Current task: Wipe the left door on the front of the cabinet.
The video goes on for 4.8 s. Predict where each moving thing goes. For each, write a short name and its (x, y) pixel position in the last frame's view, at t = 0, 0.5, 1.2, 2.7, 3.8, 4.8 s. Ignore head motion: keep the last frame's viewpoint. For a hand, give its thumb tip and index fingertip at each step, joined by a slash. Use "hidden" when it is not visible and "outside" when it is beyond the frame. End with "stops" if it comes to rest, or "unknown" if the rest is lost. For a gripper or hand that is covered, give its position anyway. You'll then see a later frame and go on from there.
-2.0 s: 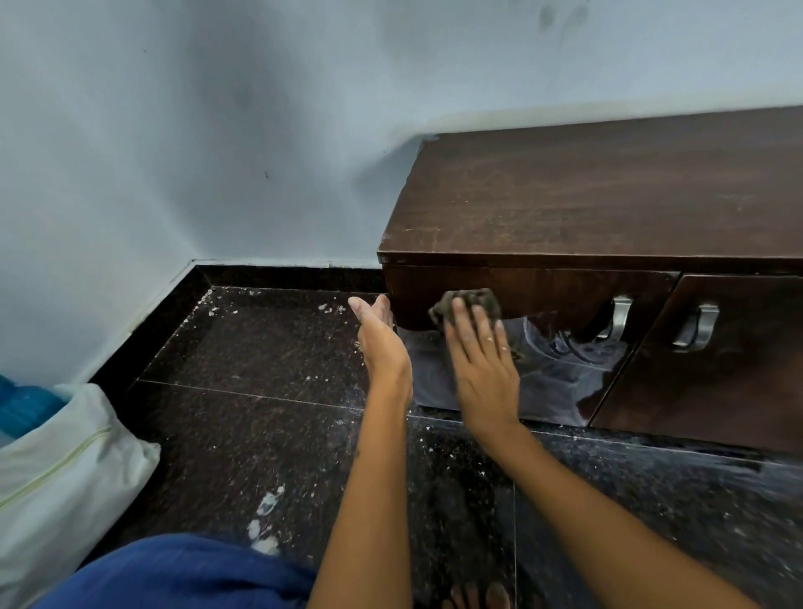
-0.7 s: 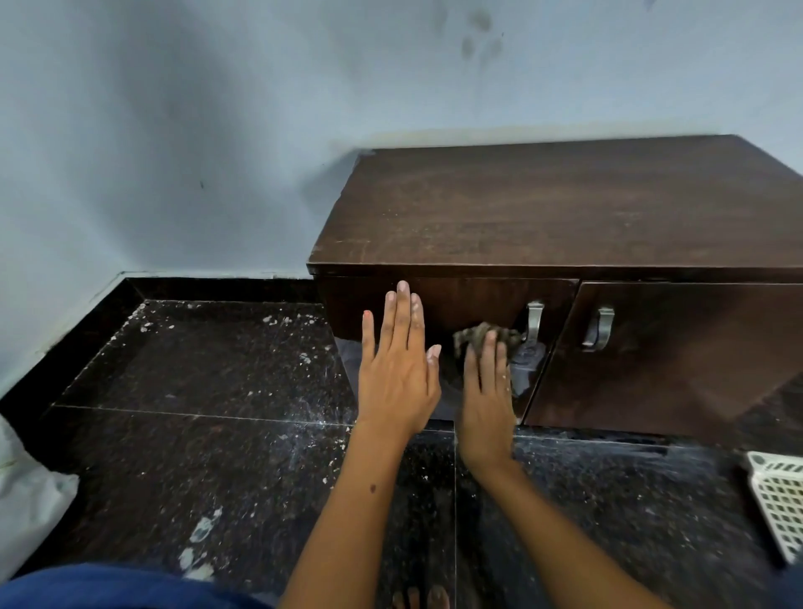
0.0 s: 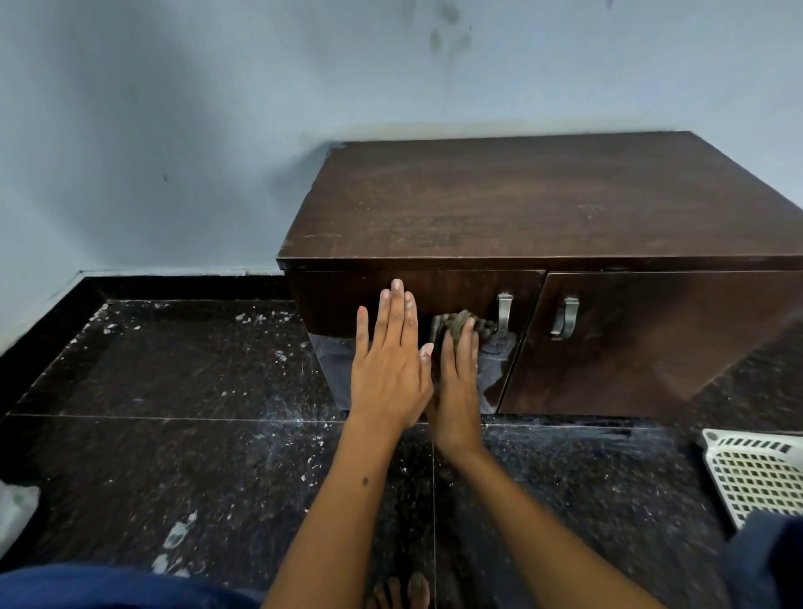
green checked cloth: (462, 328) (486, 364) (492, 360) (485, 380) (459, 371) (461, 366)
left hand: (423, 337)/(402, 286) (426, 344)/(404, 295) (430, 340)/(408, 293) (427, 338)/(405, 291) (393, 341)/(371, 296) (380, 340)/(352, 303)
right hand: (426, 375)/(452, 325) (460, 400)/(496, 351) (486, 376)/(509, 338) (487, 370)/(501, 352) (487, 367)/(479, 371) (439, 384)/(450, 364)

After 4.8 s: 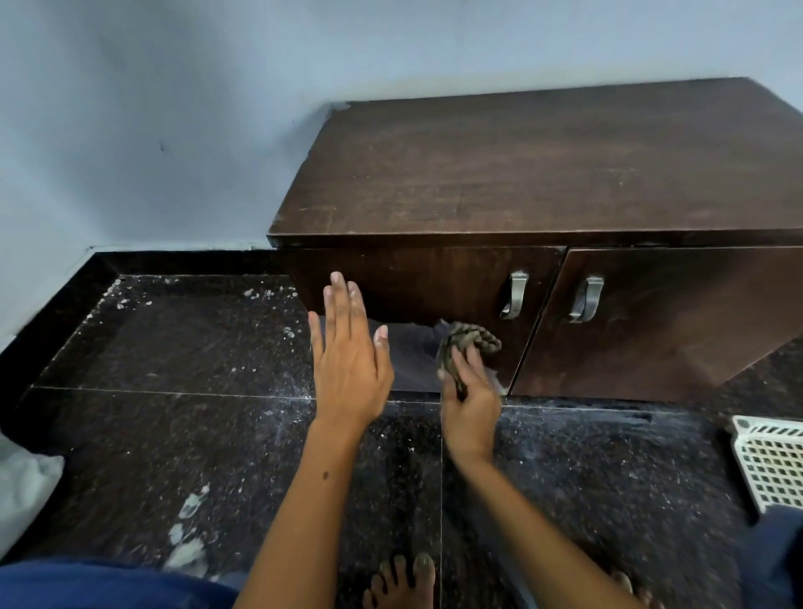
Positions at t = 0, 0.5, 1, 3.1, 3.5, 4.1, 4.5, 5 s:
green checked cloth: (467, 348) (448, 335) (464, 355) (374, 325) (368, 308) (375, 329) (359, 329) (349, 337)
left hand: (377, 322)/(348, 282) (287, 263)/(284, 254) (397, 499)/(391, 478) (407, 516)/(406, 495) (338, 374)/(344, 369) (269, 292)/(297, 286) (264, 291)/(292, 287) (258, 295)/(282, 294)
right hand: (443, 367)/(455, 346) (456, 385)/(436, 345) (476, 414)/(454, 368) (373, 366)/(353, 341) (363, 346)/(346, 313) (372, 365)/(346, 333) (366, 373)/(330, 335) (346, 374)/(322, 347)

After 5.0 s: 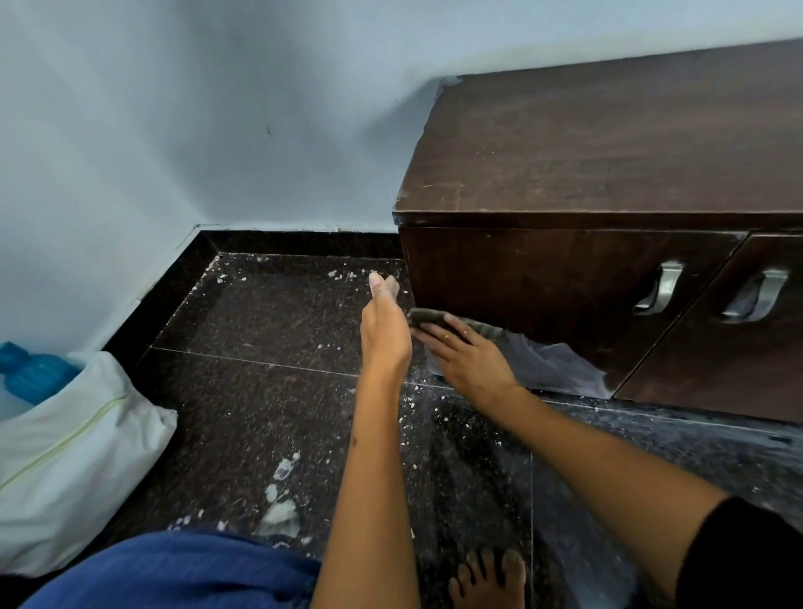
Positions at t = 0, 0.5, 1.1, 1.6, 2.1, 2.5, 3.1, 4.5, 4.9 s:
green checked cloth: (448, 324) (497, 330) (492, 318) (481, 321) (473, 333) (464, 357) (455, 362) (486, 366) (498, 337)
left hand: (376, 275)/(390, 276) (429, 268)/(397, 211) (433, 250)/(421, 189) (437, 247)/(421, 186) (439, 246)/(421, 186) (437, 248)/(420, 190) (442, 246)/(420, 193) (468, 310)/(455, 259) (464, 326)/(452, 275)
right hand: (444, 362)/(419, 333) (503, 361)/(471, 330) (490, 353)/(469, 320) (478, 356)/(460, 324) (466, 368)/(446, 336) (456, 393)/(437, 367) (452, 401)/(435, 380) (480, 400)/(458, 377) (508, 371)/(478, 346)

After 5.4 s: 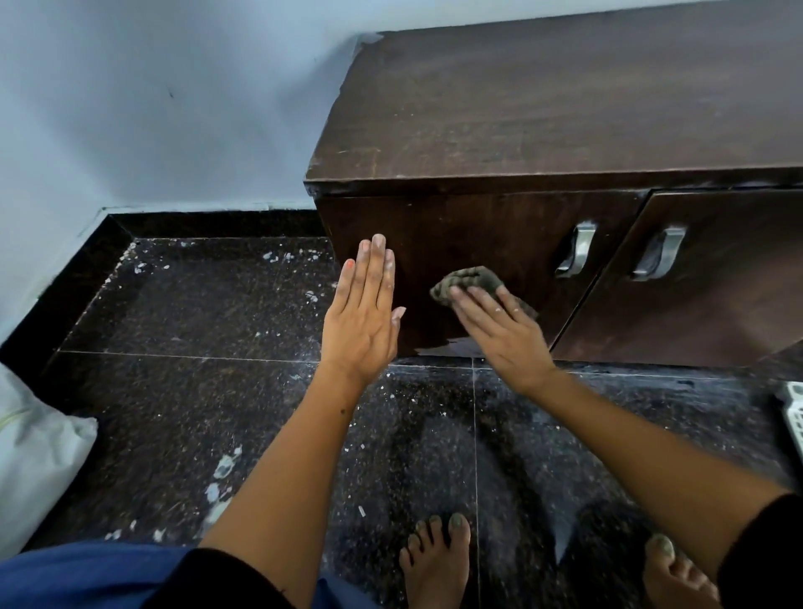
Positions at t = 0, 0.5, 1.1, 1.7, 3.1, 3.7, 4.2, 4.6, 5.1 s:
green checked cloth: (477, 289) (525, 293) (515, 304) (511, 331) (491, 359) (484, 353) (443, 354) (446, 341) (441, 346)
left hand: (399, 298)/(378, 245) (416, 298)/(396, 243) (423, 291)/(400, 238) (427, 296)/(401, 243) (433, 290)/(402, 239) (437, 291)/(407, 240) (431, 292)/(403, 239) (427, 294)/(403, 241) (420, 296)/(402, 242)
right hand: (486, 320)/(458, 292) (522, 354)/(515, 289) (507, 314)/(548, 306) (510, 332)/(541, 330) (498, 359)/(501, 344) (494, 362)/(494, 347) (449, 359)/(446, 345) (447, 349)/(446, 329) (440, 356)/(439, 333)

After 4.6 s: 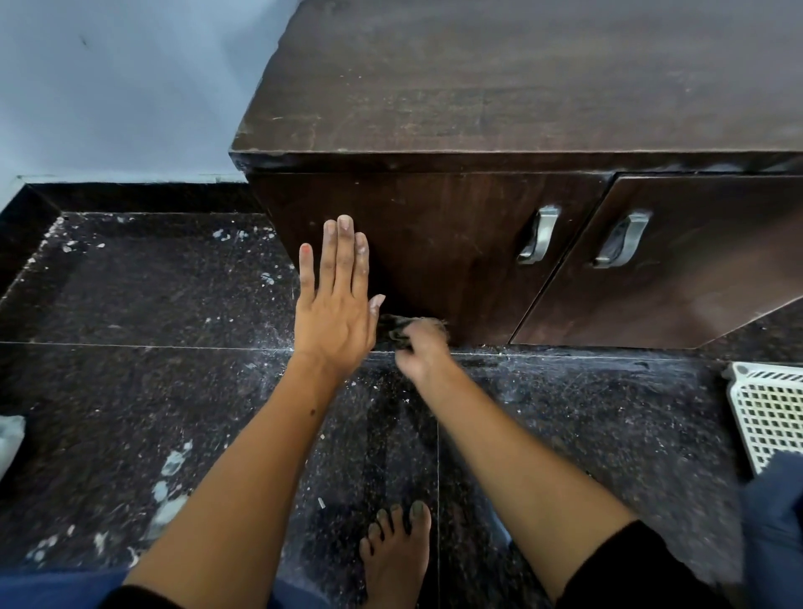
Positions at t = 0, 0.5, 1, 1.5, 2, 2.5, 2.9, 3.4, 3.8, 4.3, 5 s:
green checked cloth: (404, 330) (398, 336) (442, 332) (411, 345) (395, 329) (511, 301) (546, 296) (774, 208) (623, 192) (655, 177) outside
left hand: (378, 284)/(349, 227) (370, 287)/(348, 228) (365, 287)/(351, 228) (361, 288)/(352, 230) (355, 288)/(345, 230) (384, 291)/(344, 236) (461, 245)/(395, 200) (535, 196)/(507, 211) (523, 207)/(534, 219) (536, 206)/(531, 215) (609, 227)/(545, 217)
right hand: (405, 338)/(404, 317) (397, 346)/(396, 322) (449, 340)/(447, 326) (414, 348)/(408, 328) (406, 332)/(405, 320) (516, 305)/(517, 284) (551, 315)/(562, 259) (714, 252)/outside (592, 270)/(598, 206) (608, 259)/(628, 184) (726, 253)/outside

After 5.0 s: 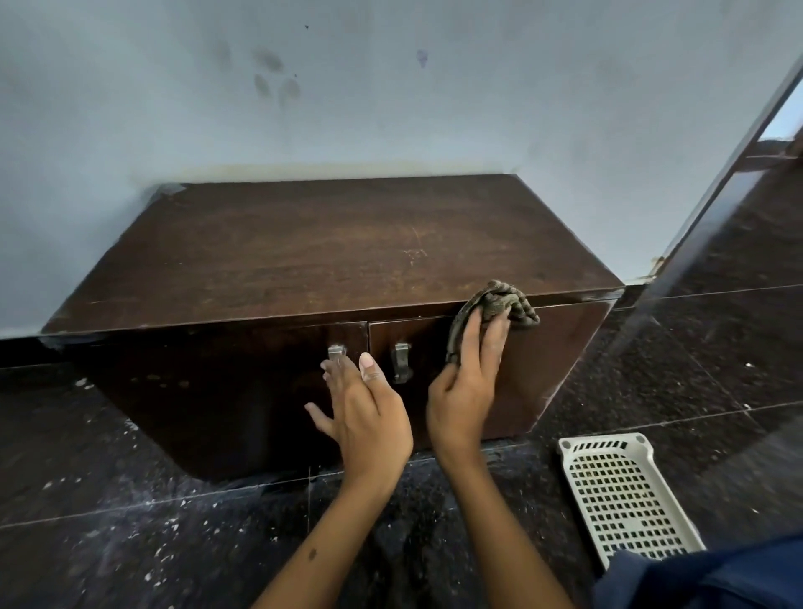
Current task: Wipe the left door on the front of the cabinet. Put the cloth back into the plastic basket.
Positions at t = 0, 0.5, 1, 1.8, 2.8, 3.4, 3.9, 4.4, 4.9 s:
green checked cloth: (494, 313) (575, 345) (554, 376) (536, 383) (451, 441) (307, 407) (380, 386) (499, 441) (627, 514)
left hand: (361, 361)/(336, 353) (363, 361)/(336, 352) (357, 357)/(336, 349) (362, 371)/(350, 355) (345, 380)/(342, 352) (223, 373)/(257, 358) (339, 381)/(347, 381) (477, 432)/(469, 428) (607, 461)/(607, 483)
right hand: (463, 367)/(479, 308) (556, 355)/(605, 332) (533, 387)/(577, 369) (496, 397)/(545, 377) (442, 449)/(438, 433) (323, 423)/(293, 389) (379, 385)/(366, 360) (508, 424)/(497, 426) (644, 509)/(636, 504)

